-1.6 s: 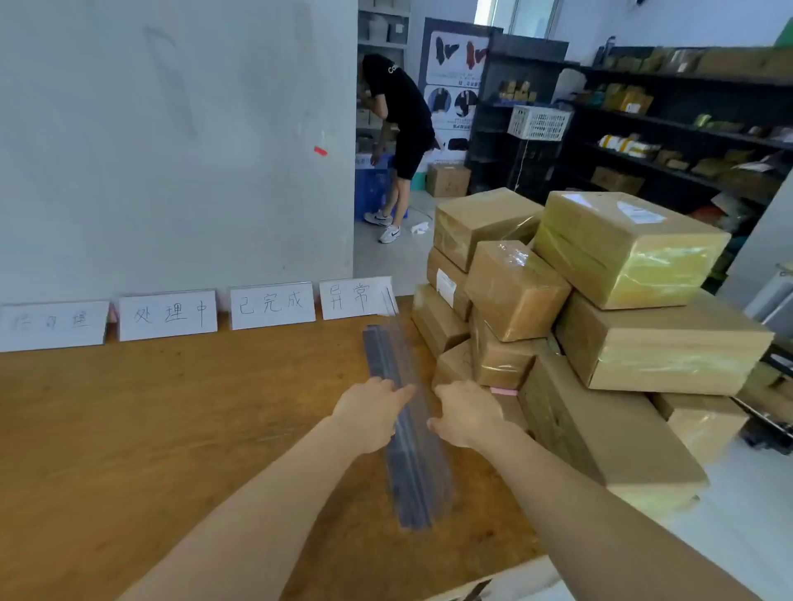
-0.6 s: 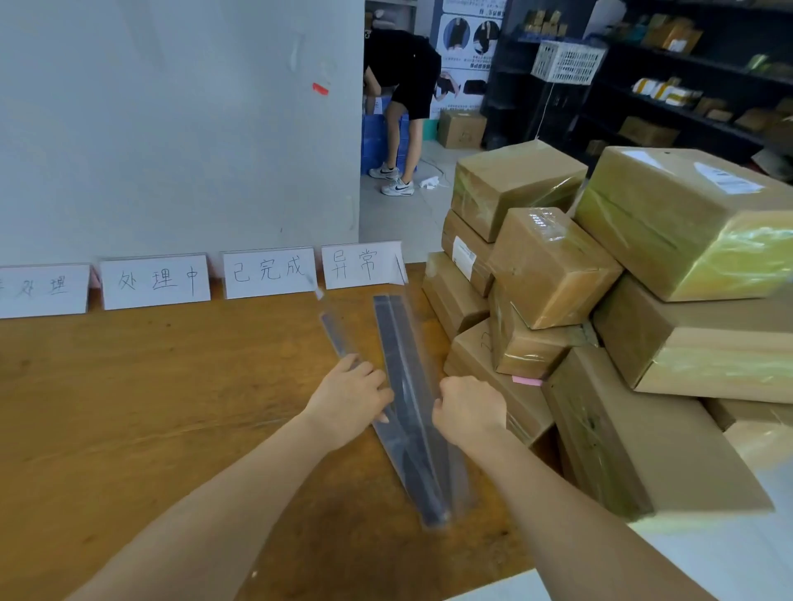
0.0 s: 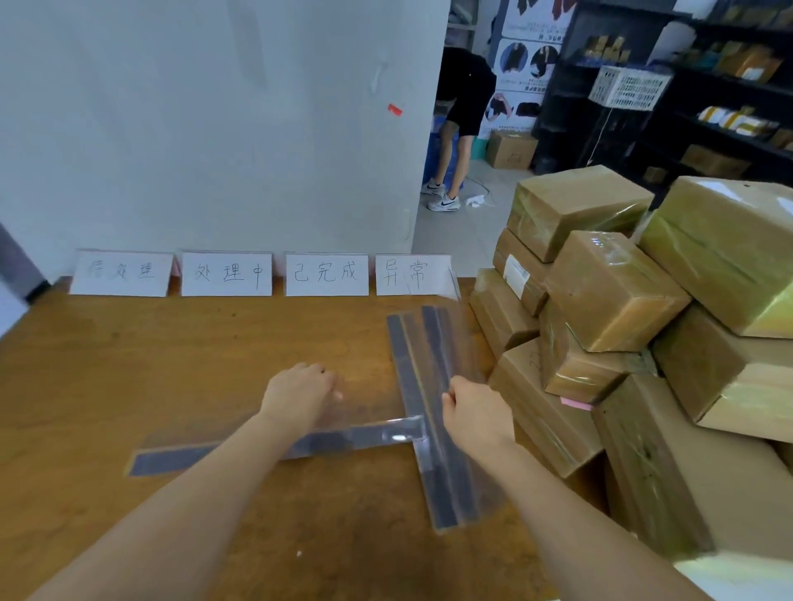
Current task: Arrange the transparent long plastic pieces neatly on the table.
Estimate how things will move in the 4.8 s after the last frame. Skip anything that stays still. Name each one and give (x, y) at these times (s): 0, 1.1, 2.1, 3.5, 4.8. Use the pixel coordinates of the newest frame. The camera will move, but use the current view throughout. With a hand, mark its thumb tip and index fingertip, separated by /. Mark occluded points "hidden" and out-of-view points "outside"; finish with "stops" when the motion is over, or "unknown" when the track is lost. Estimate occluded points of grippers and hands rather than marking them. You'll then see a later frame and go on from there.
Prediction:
transparent plastic divider with dark strip: (283, 434) (184, 483) (113, 495) outside outside
transparent plastic divider with dark strip: (456, 409) (340, 434) (215, 460) (10, 421) outside
left hand: (339, 386)/(329, 382) (164, 471)/(177, 437) (73, 477)/(85, 481) outside outside
right hand: (444, 388)/(447, 400) (372, 429)/(384, 429) (251, 435)/(258, 457) (64, 400)/(68, 421) (39, 422)/(53, 416)

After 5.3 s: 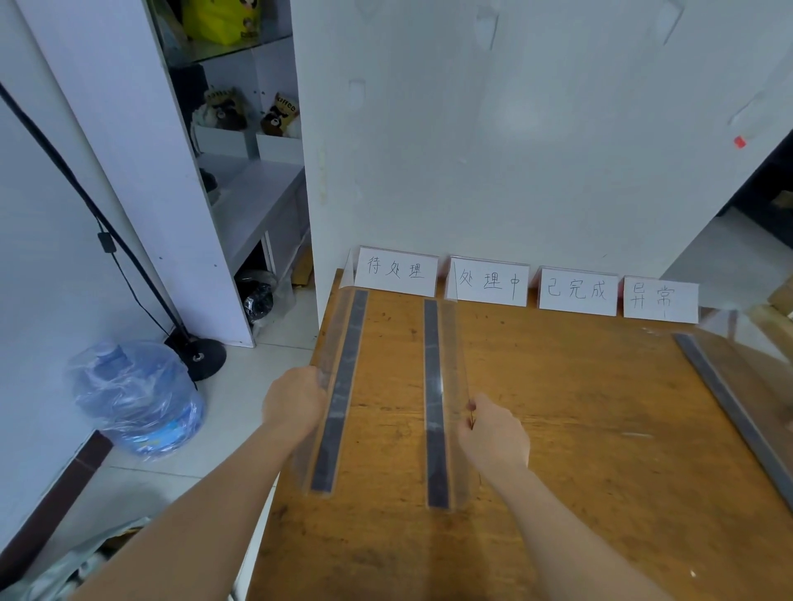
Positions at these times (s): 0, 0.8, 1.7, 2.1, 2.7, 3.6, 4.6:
transparent plastic divider with dark strip: (444, 399) (443, 398) (443, 399) (448, 382) stops
left hand: (311, 384)/(316, 397) (308, 385)/(313, 395) (317, 386)/(313, 381) (339, 368)/(331, 343) (420, 331)/(432, 302) (711, 393)/(724, 373) outside
right hand: (467, 413)/(468, 407) (468, 412)/(466, 409) (460, 413)/(473, 405) (460, 397)/(479, 376) (531, 374)/(549, 342) outside outside

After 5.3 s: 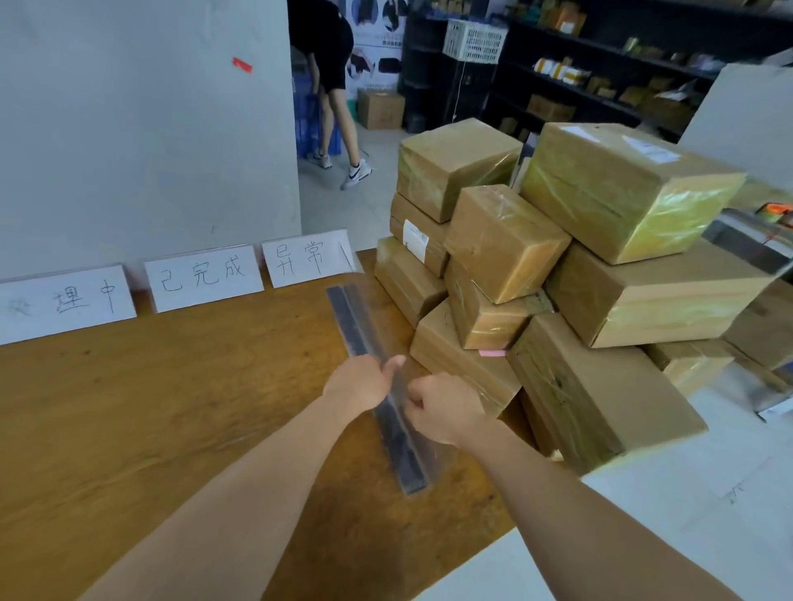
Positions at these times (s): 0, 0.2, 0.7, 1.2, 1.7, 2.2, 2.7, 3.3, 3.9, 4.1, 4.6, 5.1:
transparent plastic divider with dark strip: (375, 387) (364, 391) (356, 400) (304, 413) (211, 462) (140, 475) (95, 483) (110, 472) (118, 464) (117, 464) (114, 467) (110, 467)
transparent plastic divider with dark strip: (394, 384) (390, 386) (392, 386) (377, 392) (333, 414) (285, 425) (249, 435) (258, 441) (286, 418) (288, 415) (284, 410) (281, 408)
left hand: (401, 355)/(384, 382) (386, 371)/(376, 389) (354, 402)/(365, 416) (285, 402)/(288, 412) (179, 454)/(191, 472) (90, 469)/(103, 479) (43, 477)/(56, 496) (82, 479)/(90, 484) (94, 465)/(97, 470) (97, 465)/(97, 465) (102, 461)/(102, 469) (100, 465)/(101, 471)
right hand: (405, 398)/(414, 415) (391, 408)/(411, 416) (414, 385)/(419, 388) (398, 374)/(403, 390) (351, 393)/(363, 413) (295, 399)/(307, 421) (255, 417)/(267, 441) (280, 438)/(287, 456) (313, 407)/(318, 431) (313, 409)/(318, 431) (311, 409)/(314, 430) (300, 411)/(309, 427)

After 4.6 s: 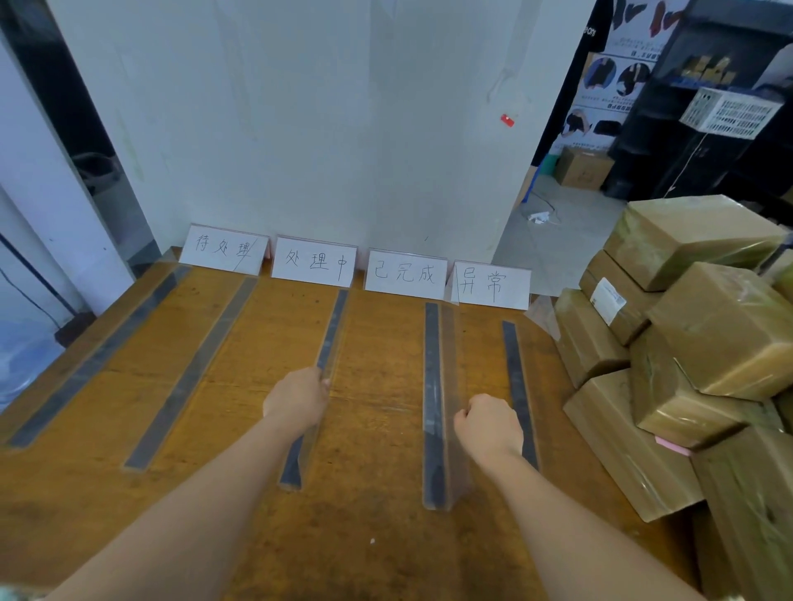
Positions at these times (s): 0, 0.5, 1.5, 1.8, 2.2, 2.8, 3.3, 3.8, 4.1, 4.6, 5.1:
transparent plastic divider with dark strip: (528, 411) (528, 411) (528, 411) (528, 411) (528, 411) (528, 411) (528, 411) (528, 411) (528, 411) (542, 429) (571, 424)
left hand: (323, 374)/(317, 381) (322, 376)/(317, 382) (314, 393)/(317, 412) (318, 392)/(317, 407) (332, 388)/(323, 378) (348, 379)/(337, 352) (387, 354)/(388, 317) (463, 353)/(467, 331) (491, 374)/(488, 351) (482, 409)/(485, 372) (460, 396)/(463, 390)
right hand: (470, 409)/(469, 427) (461, 407)/(464, 423) (464, 412)/(470, 413) (465, 412)/(472, 413) (463, 409)/(474, 400) (465, 397)/(482, 389) (492, 372)/(516, 360) (560, 385)/(583, 372) (577, 403)/(594, 392) (593, 430)/(594, 435) (614, 420)/(612, 421)

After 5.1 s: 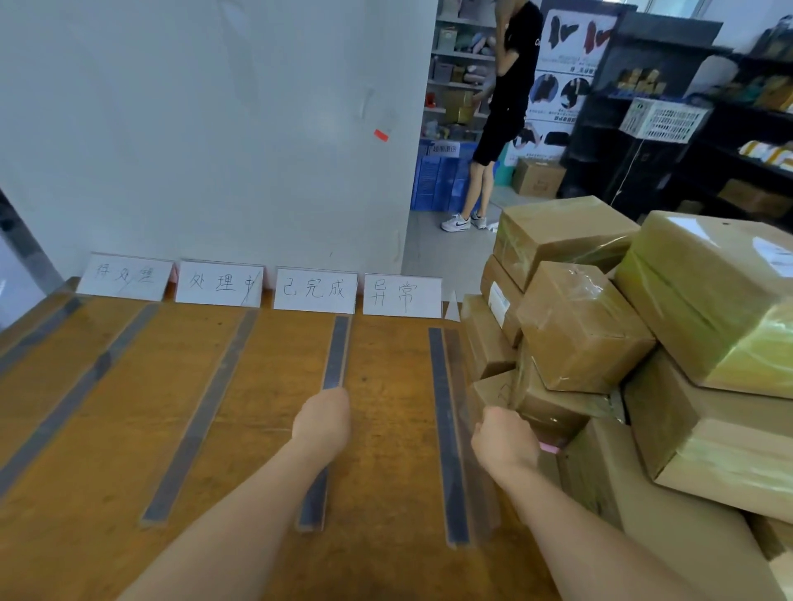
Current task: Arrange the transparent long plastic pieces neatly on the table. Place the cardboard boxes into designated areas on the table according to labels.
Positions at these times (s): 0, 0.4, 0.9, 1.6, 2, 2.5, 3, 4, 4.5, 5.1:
transparent plastic divider with dark strip: (327, 419) (336, 420) (339, 417) (339, 417) (339, 419) (339, 418) (336, 433) stops
taped cardboard box with green note: (712, 297) (712, 297) (712, 297) (712, 297) (712, 297) (712, 297) (712, 297) (712, 297) (736, 303) (785, 252)
left hand: (328, 412)/(338, 405) (337, 414)/(348, 408) (340, 413)/(351, 395) (345, 411)/(357, 407) (353, 412)/(355, 399) (354, 413)/(354, 392) (370, 387)/(370, 371) (595, 262)/(605, 229) (720, 343)/(745, 243) outside/(759, 178)
right hand: (481, 424)/(481, 425) (478, 415)/(481, 421) (481, 425)/(480, 422) (482, 418)/(481, 415) (483, 418)/(482, 416) (475, 410)/(482, 395) (470, 387)/(476, 374) (728, 292)/(762, 236) outside outside

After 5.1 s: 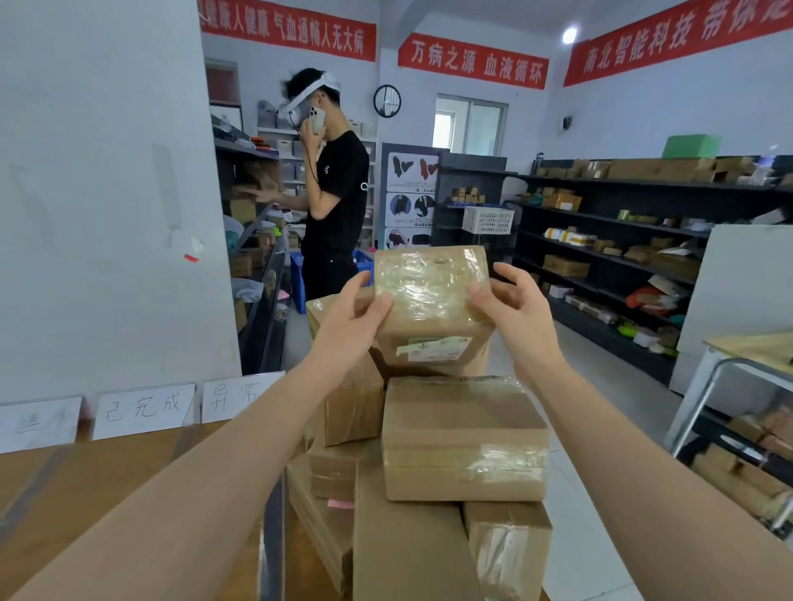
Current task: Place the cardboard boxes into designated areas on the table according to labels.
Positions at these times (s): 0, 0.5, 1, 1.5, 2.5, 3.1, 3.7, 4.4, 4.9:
taped cardboard box with green note: (430, 306) (409, 292) (366, 260) (245, 286) (152, 391) (218, 399) (233, 414) (232, 428) (219, 422)
left hand: (388, 292)/(372, 266) (372, 276)/(365, 253) (305, 257)/(306, 241) (185, 324)/(189, 336) (104, 392)/(100, 377) (190, 398)/(188, 381) (207, 418)/(203, 408) (211, 441)/(206, 431) (222, 412)/(218, 394)
right hand: (467, 283)/(493, 262) (437, 268)/(474, 223) (372, 280)/(446, 183) (216, 312)/(319, 253) (134, 374)/(197, 365) (240, 388)/(240, 392) (249, 408)/(254, 403) (249, 432)/(259, 423) (233, 403)/(241, 384)

